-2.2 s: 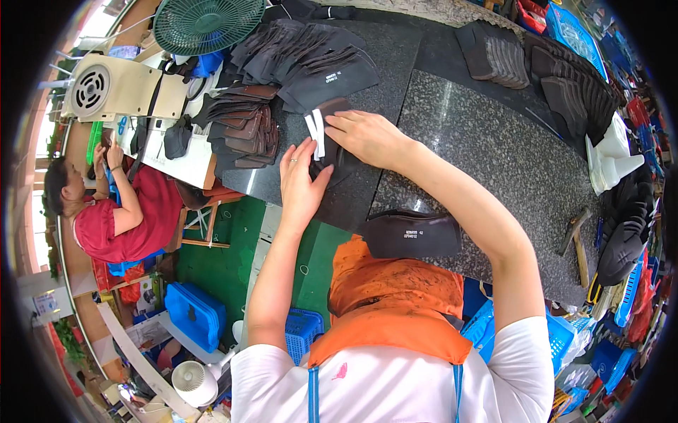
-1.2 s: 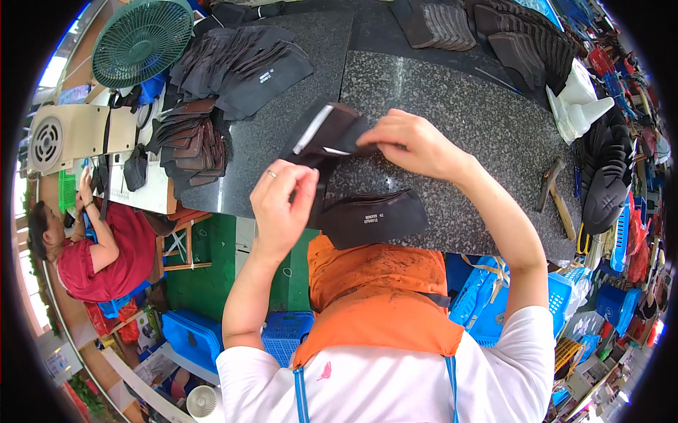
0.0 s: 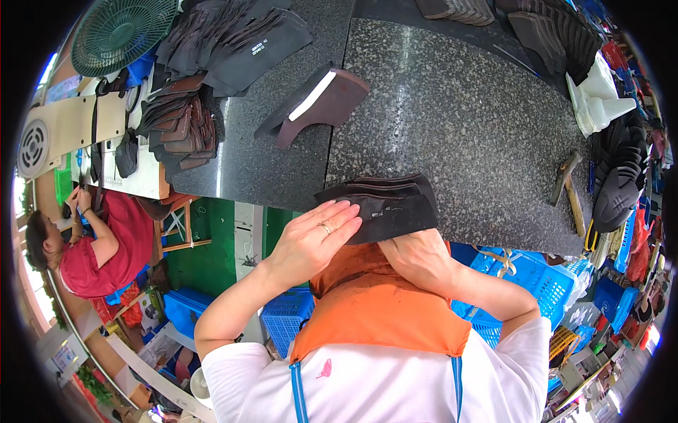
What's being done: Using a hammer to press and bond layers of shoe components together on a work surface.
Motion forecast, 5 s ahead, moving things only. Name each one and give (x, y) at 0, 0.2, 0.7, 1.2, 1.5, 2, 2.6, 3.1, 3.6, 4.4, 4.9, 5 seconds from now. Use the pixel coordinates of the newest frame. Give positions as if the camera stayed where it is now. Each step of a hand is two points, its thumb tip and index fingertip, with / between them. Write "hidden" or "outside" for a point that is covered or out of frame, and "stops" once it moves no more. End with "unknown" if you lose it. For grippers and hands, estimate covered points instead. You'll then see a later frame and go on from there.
brown and black shoe piece with white strip: (390, 217) (389, 219) (384, 221) (394, 220) (374, 217) (396, 208) (396, 208) hidden hidden hidden hidden hidden
brown and black shoe piece with white strip: (318, 106) (318, 106) (318, 106) (318, 106) (318, 106) (312, 106) (337, 131) (375, 183) (384, 208) (382, 214) (369, 214) (379, 213)
left hand: (340, 236)/(355, 221) (342, 235)/(353, 219) (351, 236)/(371, 217) (363, 240)/(375, 223) (351, 238)/(364, 223) (360, 208)/(362, 184) (311, 154)/(331, 173) (351, 194)/(352, 195) (337, 231)/(349, 213) (351, 232)/(370, 209) (342, 248)/(349, 220) (340, 248)/(345, 218)
right hand: (387, 246)/(374, 225) (392, 246)/(380, 229) (409, 233)/(406, 205) (419, 243)/(414, 210) (382, 260)/(373, 214) (347, 127)/(331, 113) (374, 154)/(368, 138) (389, 235)/(371, 210) (388, 244)/(385, 221) (412, 235)/(400, 208) (394, 253)/(382, 212) (420, 240)/(410, 202)

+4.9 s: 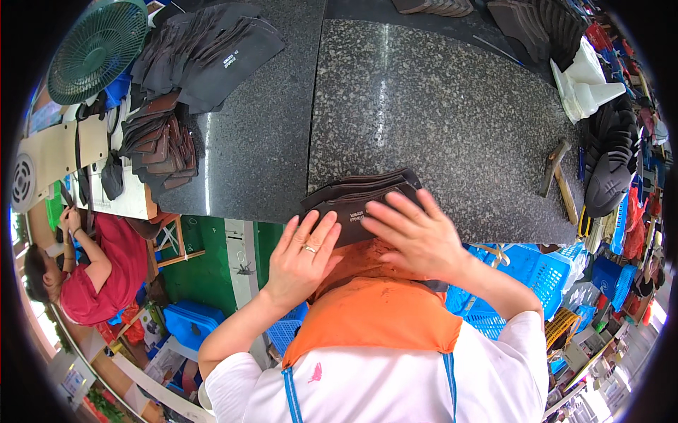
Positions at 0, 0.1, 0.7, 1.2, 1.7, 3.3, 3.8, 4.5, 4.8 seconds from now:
small stack of black shoe pieces: (362, 200) (362, 200) (341, 213) (349, 213) (352, 212) (357, 160) (325, 151) hidden hidden
fanned stack of brown shoe pieces: (432, 6) (432, 6) (432, 6) (432, 6) (432, 6) (432, 6) (432, 6) outside (475, 30)
left hand: (330, 255)/(335, 227) (329, 255)/(331, 226) (334, 220)/(325, 206) (332, 220)/(321, 212) (335, 211)/(329, 212) (333, 173)/(323, 159) (304, 152)/(298, 132) (412, 31)/outside (469, 95)/(462, 74)
right hand: (384, 256)/(367, 218) (408, 241)/(396, 205) (362, 215)/(347, 192) (368, 227)/(358, 215) (366, 225)/(357, 214) (346, 218)/(338, 170) (378, 176)/(371, 135) (426, 3)/outside (497, 43)/(491, 30)

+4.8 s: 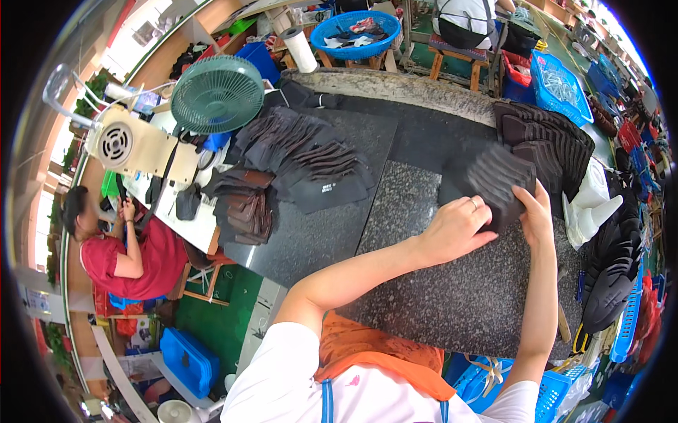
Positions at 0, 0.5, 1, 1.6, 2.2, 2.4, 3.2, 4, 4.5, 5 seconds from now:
wooden-handled hammer: (563, 319) (563, 319) (563, 319) (563, 319) (563, 319) (563, 319) (485, 331) (474, 318) (464, 324) (443, 334)
fanned stack of brown shoe pieces: (489, 182) (476, 204) (495, 208) (488, 201) (489, 212) stops
brown and black curved shoe piece: hidden hidden hidden (457, 247) (424, 320) (443, 341) (439, 317) (439, 322) (430, 326) (426, 328)
left hand: (481, 234)/(477, 217) (335, 166)/(339, 142) (491, 268)/(480, 253) (436, 252)/(431, 249) (437, 299)/(442, 284) (455, 317)/(455, 309) (435, 304)/(434, 303) (427, 311)/(436, 307) (418, 316)/(425, 310) (405, 321)/(414, 316)
right hand: (514, 186)/(512, 174) (503, 211)/(507, 195) (506, 229)/(516, 210) (482, 230)/(487, 212) (468, 295)/(461, 283) (491, 315)/(491, 307) (485, 346)/(484, 327) (476, 338)/(486, 323) (465, 344)/(476, 332) (450, 345)/(464, 339)

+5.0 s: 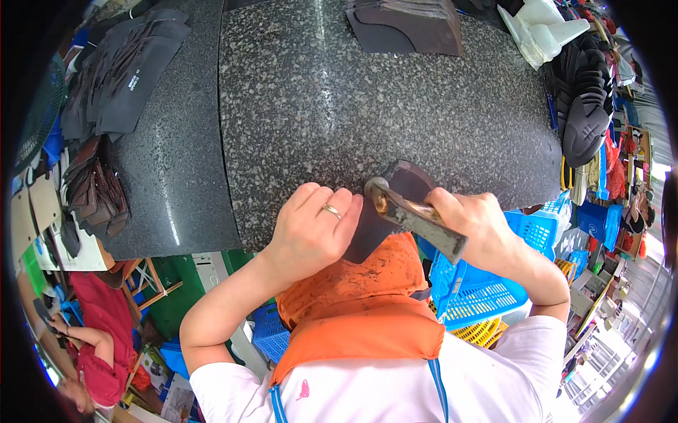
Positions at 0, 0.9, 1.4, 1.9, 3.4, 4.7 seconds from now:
wooden-handled hammer: (413, 217) (401, 223) (410, 161) (460, 11) (462, 47) (422, 180)
fanned stack of brown shoe pieces: (406, 25) (406, 25) (406, 25) (391, 22) (354, 65) (352, 66)
brown and black curved shoe piece: (381, 215) (375, 220) (381, 213) (224, 59) stops
brown and black curved shoe piece: hidden hidden hidden hidden (358, 119) (387, 191)
left hand: (346, 212)/(355, 200) (336, 229)/(337, 221) (333, 226)/(338, 216) (321, 50)/(319, 36) (365, 118)/(341, 115) (356, 182)/(364, 175)
right hand: (424, 222)/(441, 206) (412, 234)/(425, 216) (418, 169)/(434, 157) (426, 10)/(439, 13) (394, 80)/(412, 64) (433, 196)/(434, 169)

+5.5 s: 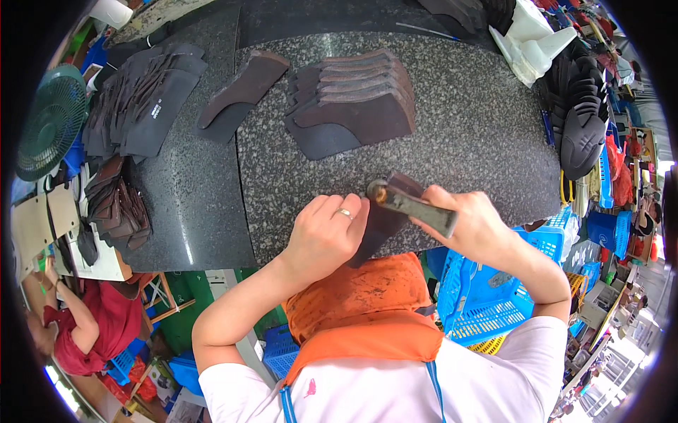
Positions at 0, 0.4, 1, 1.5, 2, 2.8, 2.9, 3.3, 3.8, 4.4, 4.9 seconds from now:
wooden-handled hammer: (411, 207) (400, 224) (390, 228) (398, 221) (405, 237) (390, 230) (420, 159) (410, 64) (409, 67) (399, 66) (401, 89)
brown and black curved shoe piece: (381, 222) (373, 228) (366, 238) (368, 240) (379, 237) (383, 229) (385, 219) (262, 89) (239, 86) stops
brown and black curved shoe piece: hidden hidden hidden hidden hidden hidden hidden hidden (373, 123) (356, 192) (338, 266)
brown and black curved shoe piece: hidden hidden hidden hidden hidden hidden hidden hidden hidden (363, 117) (364, 148)
left hand: (353, 220)/(360, 205) (337, 232)/(344, 220) (330, 238)/(332, 229) (329, 239)/(333, 232) (335, 245)/(341, 237) (343, 250)/(345, 237) (347, 245)/(352, 235) (235, 114)/(233, 92) (343, 130)/(327, 109) (330, 203)/(314, 201) (350, 262)/(325, 260)
right hand: (426, 220)/(431, 201) (414, 232)/(425, 211) (403, 244)/(410, 220) (409, 235)/(417, 215) (412, 248)/(424, 230) (404, 235)/(413, 219) (411, 183)/(411, 165) (391, 76)/(402, 72) (386, 82)/(399, 72) (404, 90)/(413, 73) (401, 118)/(407, 102)

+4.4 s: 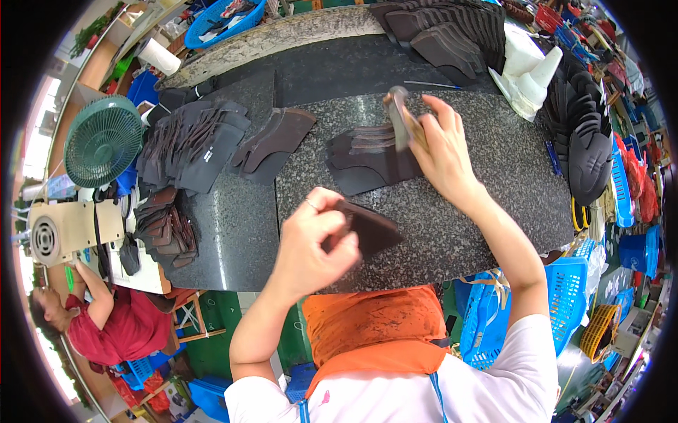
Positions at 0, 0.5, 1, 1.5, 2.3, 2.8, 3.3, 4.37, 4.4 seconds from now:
wooden-handled hammer: (404, 122) (408, 141) (420, 241) (419, 246) (423, 251) (395, 270) (399, 264) (430, 154) (431, 155)
brown and black curved shoe piece: (366, 231) (345, 288) (388, 256) (382, 263) (380, 267) (371, 268) (375, 265) (283, 146) (283, 146)
brown and black curved shoe piece: (376, 169) (379, 196) (386, 187) (386, 187) (386, 187) (386, 187) (386, 187) (397, 184) (400, 185)
left hand: (346, 240)/(333, 239) (356, 285)/(338, 285) (376, 250)/(376, 222) (369, 259)/(373, 247) (360, 265)/(366, 252) (350, 268)/(351, 259) (351, 278)/(352, 264) (399, 179)/(396, 168) (401, 190)/(397, 178)
right hand: (410, 142)/(416, 126) (409, 167)/(414, 153) (433, 258)/(438, 239) (430, 259)/(438, 242) (427, 270)/(434, 251) (410, 275)/(418, 256) (411, 279)/(415, 259) (416, 172)/(419, 158) (417, 174)/(420, 160)

